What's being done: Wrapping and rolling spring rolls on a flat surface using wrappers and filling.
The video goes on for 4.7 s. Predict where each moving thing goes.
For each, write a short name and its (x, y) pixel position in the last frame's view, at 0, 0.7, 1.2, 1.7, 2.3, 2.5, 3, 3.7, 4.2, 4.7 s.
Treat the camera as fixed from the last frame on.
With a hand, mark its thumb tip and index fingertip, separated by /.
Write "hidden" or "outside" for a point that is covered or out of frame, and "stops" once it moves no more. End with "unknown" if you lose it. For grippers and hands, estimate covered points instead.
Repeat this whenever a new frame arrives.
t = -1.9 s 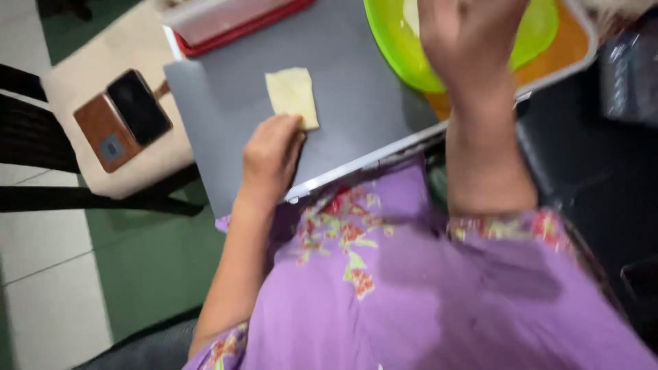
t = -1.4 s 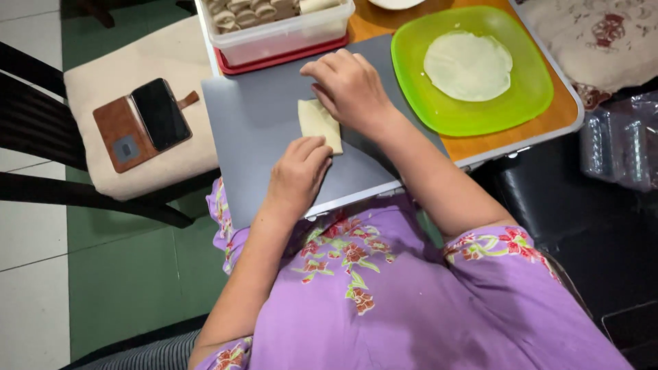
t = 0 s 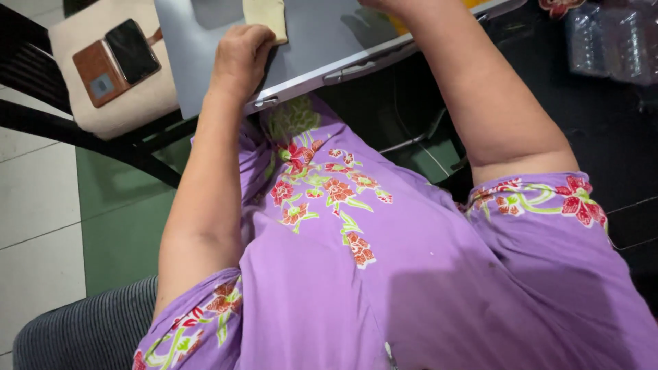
pale spring roll: (265, 14) (274, 1) (269, 25) (266, 10) outside (255, 1) (273, 26) (273, 27) (274, 25) (273, 31)
left hand: (270, 42)/(269, 38) (285, 35)/(284, 30) (292, 83)/(285, 65) (290, 70)/(277, 35) (297, 88)/(276, 25) (297, 99)/(274, 29) outside outside outside outside

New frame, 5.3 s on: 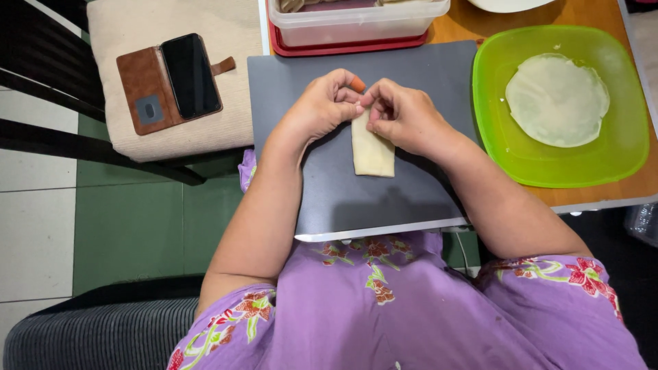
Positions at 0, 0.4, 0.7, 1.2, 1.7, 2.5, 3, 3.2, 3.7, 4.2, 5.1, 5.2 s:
left hand: (361, 108)/(364, 89) (364, 108)/(366, 89) (365, 105)/(362, 86) (364, 110)/(362, 87) (369, 156)/(373, 130) (370, 167)/(368, 160) (369, 172)/(371, 164) (372, 176)/(371, 167) (368, 177)/(374, 160) (347, 172)/(361, 153) (362, 146)/(362, 136) (363, 141)/(362, 133)
right hand: (371, 125)/(367, 106) (371, 118)/(367, 105) (375, 117)/(370, 106) (374, 144)/(370, 134) (382, 133)/(377, 125) (384, 145)/(375, 137) (382, 143)/(379, 137) (384, 145)/(379, 140) (373, 155)/(369, 146) (378, 164)/(368, 138) (379, 143)/(369, 133) (381, 139)/(370, 130)

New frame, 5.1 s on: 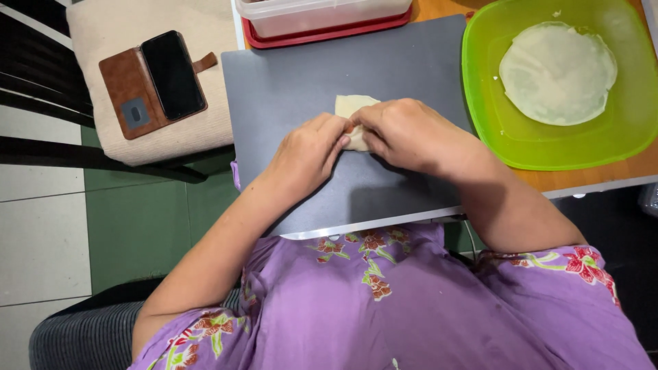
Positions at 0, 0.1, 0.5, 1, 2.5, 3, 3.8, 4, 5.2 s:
pale spring roll: (356, 123) (356, 123) (358, 124) (359, 131) (338, 121) (350, 141) (341, 140) (343, 142) (340, 157)
left hand: (347, 140)/(346, 129) (348, 134)/(346, 125) (349, 148)/(350, 135) (364, 184)/(360, 166) (300, 129)/(308, 113) (329, 186)/(333, 155) (315, 115)/(314, 93) (330, 115)/(323, 105) (302, 145)/(302, 129)
right hand: (365, 135)/(354, 125) (367, 131)/(355, 122) (366, 141)/(360, 125) (373, 101)/(372, 94) (354, 103)/(342, 84) (352, 111)/(342, 78) (347, 106)/(354, 98) (351, 109)/(352, 103) (356, 153)/(349, 146)

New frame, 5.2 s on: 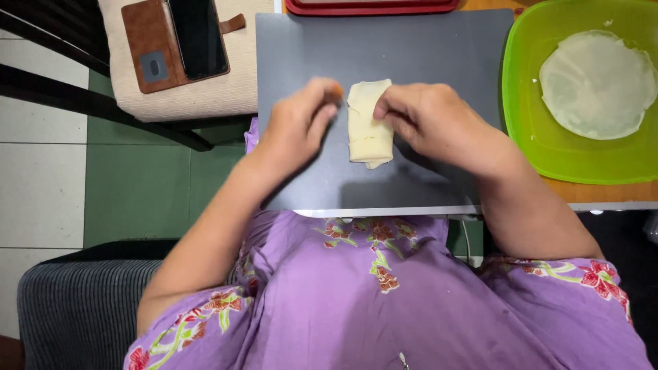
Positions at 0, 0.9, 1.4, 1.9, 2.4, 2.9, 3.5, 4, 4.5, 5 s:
pale spring roll: (370, 124) (372, 124) (372, 125) (373, 120) (375, 114) (376, 112) (375, 116) (377, 106) (381, 98) (382, 101)
left hand: (332, 109)/(335, 91) (349, 117)/(361, 81) (363, 166)/(369, 133) (371, 169)/(366, 133) (370, 131)/(369, 118) (374, 143)/(383, 126) (369, 145)/(376, 113) (369, 124)/(373, 100) (366, 93)/(371, 86) (370, 91)/(378, 77)
right hand: (388, 123)/(382, 114) (395, 166)/(381, 136) (391, 165)/(384, 140) (387, 145)/(380, 130) (385, 122)/(386, 107) (385, 119)/(383, 111) (386, 146)/(390, 120) (388, 117)/(388, 106) (388, 88)/(386, 74) (394, 92)/(390, 84)

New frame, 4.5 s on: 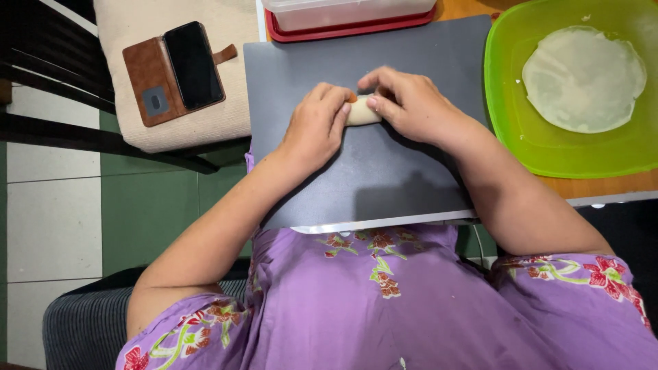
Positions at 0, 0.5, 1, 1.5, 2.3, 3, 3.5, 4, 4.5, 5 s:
pale spring roll: (362, 111) (362, 113) (363, 113) (363, 94) (368, 75) (384, 63) (377, 63) (376, 68) (391, 40) (392, 52)
left hand: (347, 107)/(351, 101) (350, 105)/(355, 92) (357, 132)/(358, 96) (352, 83)/(349, 70) (363, 57)/(371, 64) (377, 62)/(385, 48) (381, 71)/(379, 33) (384, 78)/(381, 40) (385, 54)/(378, 18) (385, 55)/(373, 19)
right hand: (368, 101)/(365, 89) (372, 104)/(368, 97) (374, 129)/(367, 103) (377, 80)/(372, 61) (381, 77)/(381, 51) (398, 57)/(396, 42) (397, 55)/(396, 40) (390, 69)/(387, 50) (410, 33)/(416, 17) (402, 39)/(401, 30)

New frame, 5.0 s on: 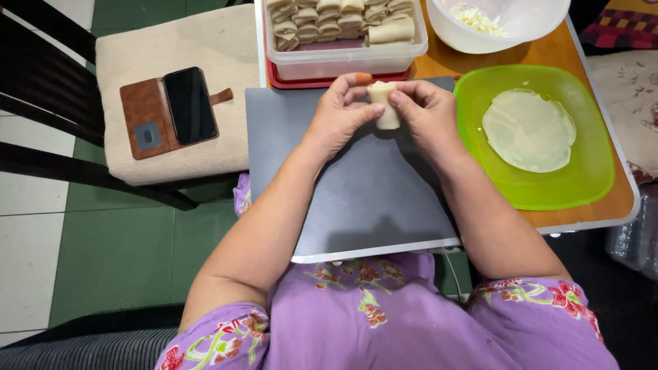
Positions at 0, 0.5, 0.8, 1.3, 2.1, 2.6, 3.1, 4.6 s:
pale spring roll: (385, 105) (383, 109) (391, 98) (392, 95) (328, 16) (330, 30) (333, 38) hidden
left hand: (380, 107)/(369, 78) (379, 107)/(374, 78) (382, 106)/(363, 66) (385, 107)/(381, 78) (332, 24)/outside (331, 35)/(323, 15) (332, 44)/(325, 33) (324, 31)/(311, 26)
right hand: (393, 96)/(392, 89) (390, 105)/(387, 91) (400, 97)/(401, 81) (402, 102)/(402, 83) (358, 119)/(353, 101) (349, 137)/(342, 118) (349, 144)/(342, 130) (349, 153)/(345, 143)

